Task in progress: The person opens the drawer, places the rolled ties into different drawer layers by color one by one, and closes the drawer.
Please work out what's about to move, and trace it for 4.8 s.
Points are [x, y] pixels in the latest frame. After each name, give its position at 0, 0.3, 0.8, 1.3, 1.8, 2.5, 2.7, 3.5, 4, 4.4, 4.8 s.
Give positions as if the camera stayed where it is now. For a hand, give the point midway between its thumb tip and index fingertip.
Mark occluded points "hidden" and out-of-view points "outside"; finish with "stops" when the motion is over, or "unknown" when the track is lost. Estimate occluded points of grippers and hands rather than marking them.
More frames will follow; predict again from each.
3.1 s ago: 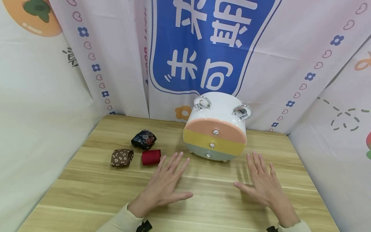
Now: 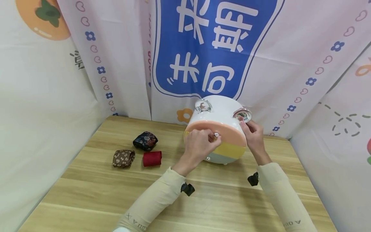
peach drawer with silver knob: [217, 133] [217, 133] [217, 137] [215, 141] [215, 145] [214, 148] stops
left hand: [210, 140] [210, 140] [209, 145] [207, 153] [207, 159] [206, 165] [206, 166] [175, 171] [150, 160] stops

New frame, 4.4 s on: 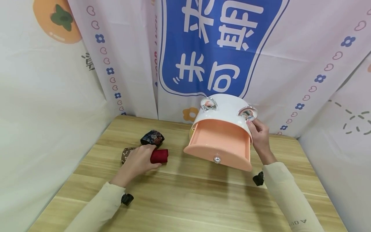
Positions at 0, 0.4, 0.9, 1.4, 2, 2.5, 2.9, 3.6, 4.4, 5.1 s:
rolled red tie: [159, 156] [160, 156] [160, 155] [160, 155] [163, 153] [161, 151] [163, 141] [173, 132] [200, 128] [217, 133]
left hand: [153, 157] [155, 156] [155, 156] [156, 155] [158, 153] [156, 151] [158, 142] [169, 134] [196, 130] [210, 135]

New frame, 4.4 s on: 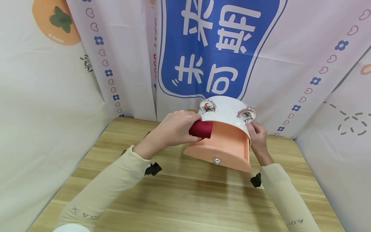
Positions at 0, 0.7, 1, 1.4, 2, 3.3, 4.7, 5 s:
rolled red tie: [201, 130] [217, 134] [220, 135] [222, 136] [221, 139] [227, 135] stops
left hand: [196, 131] [210, 136] [213, 137] [214, 139] [213, 139] [205, 168] [211, 163] [211, 158]

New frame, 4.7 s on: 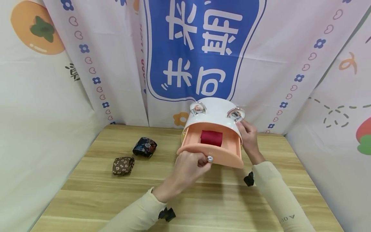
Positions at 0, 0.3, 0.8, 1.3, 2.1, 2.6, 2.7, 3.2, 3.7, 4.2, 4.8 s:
peach drawer with silver knob: [212, 149] [212, 146] [212, 142] [213, 139] [213, 135] stops
left hand: [203, 164] [203, 160] [203, 154] [204, 149] [205, 143] [206, 142] [205, 142] [202, 149] [202, 154] stops

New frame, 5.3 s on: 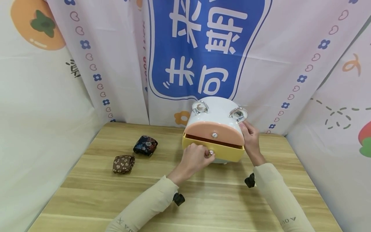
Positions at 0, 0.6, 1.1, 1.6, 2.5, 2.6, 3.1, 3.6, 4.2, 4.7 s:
yellow drawer with silver knob: [213, 150] [213, 153] [212, 156] [212, 158] [211, 161] stops
left hand: [204, 157] [203, 162] [201, 167] [201, 172] [202, 174] [203, 175] [204, 178] [200, 181] [166, 182] [133, 181]

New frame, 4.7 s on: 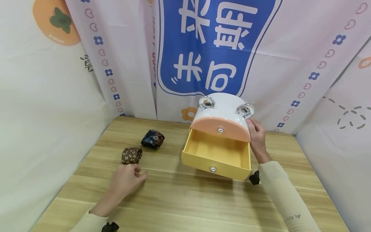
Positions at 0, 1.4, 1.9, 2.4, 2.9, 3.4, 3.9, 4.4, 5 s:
rolled brown floral tie: [132, 156] [132, 155] [133, 156] [138, 153] [152, 143] [169, 136] [195, 133] [203, 137] [210, 144]
left hand: [140, 172] [126, 162] [127, 162] [131, 158] [144, 148] [160, 141] [185, 138] [194, 141] [201, 147]

